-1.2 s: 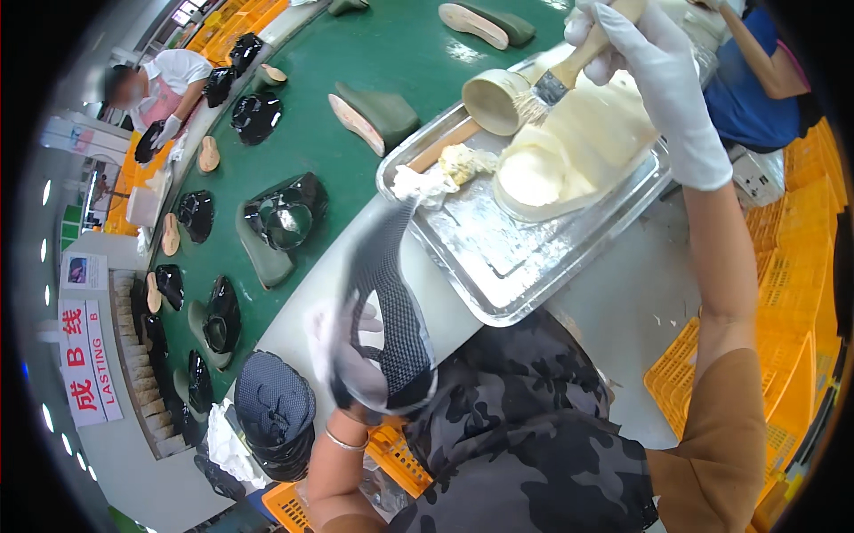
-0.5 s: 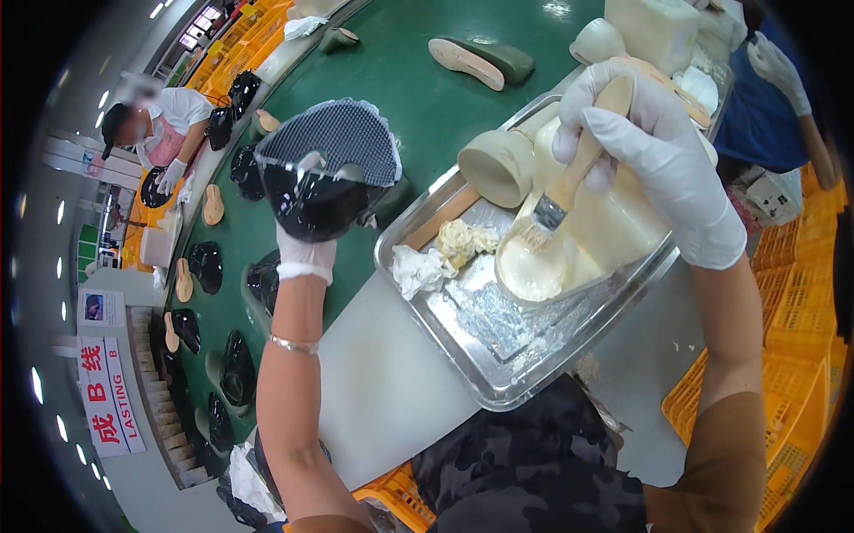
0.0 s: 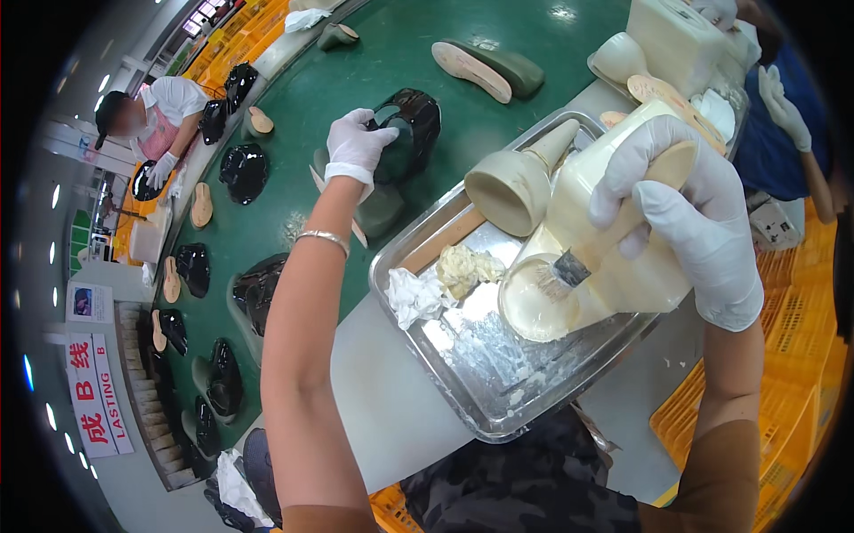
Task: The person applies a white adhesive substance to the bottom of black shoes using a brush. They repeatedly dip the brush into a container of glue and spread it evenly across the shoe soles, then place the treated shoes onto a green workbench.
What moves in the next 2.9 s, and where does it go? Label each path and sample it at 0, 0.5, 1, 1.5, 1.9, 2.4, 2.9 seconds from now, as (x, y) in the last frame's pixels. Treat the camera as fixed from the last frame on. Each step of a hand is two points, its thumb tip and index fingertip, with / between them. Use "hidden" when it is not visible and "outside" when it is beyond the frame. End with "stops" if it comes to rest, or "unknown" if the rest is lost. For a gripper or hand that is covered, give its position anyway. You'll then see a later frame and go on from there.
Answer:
wooden glue brush: (611, 232) (603, 223) (622, 152) (619, 126) (621, 147) (564, 342) (569, 340)
glossy black shoe upper: (404, 131) (366, 169) stops
glossy black shoe upper: (278, 468) (278, 468) (278, 468) (286, 454) (255, 448) (361, 439) (364, 449)
left hand: (393, 132)/(371, 113) (312, 264)/(313, 248) (267, 498)/(252, 482) (246, 465)/(240, 462) (238, 478)/(218, 468) (344, 475)/(333, 457) (350, 470)/(339, 442)
right hand: (642, 181)/(624, 179) (632, 151)/(619, 154) (650, 105)/(626, 91) (638, 76)/(614, 71) (659, 97)/(636, 86) (577, 348)/(570, 346) (583, 337)/(573, 324)

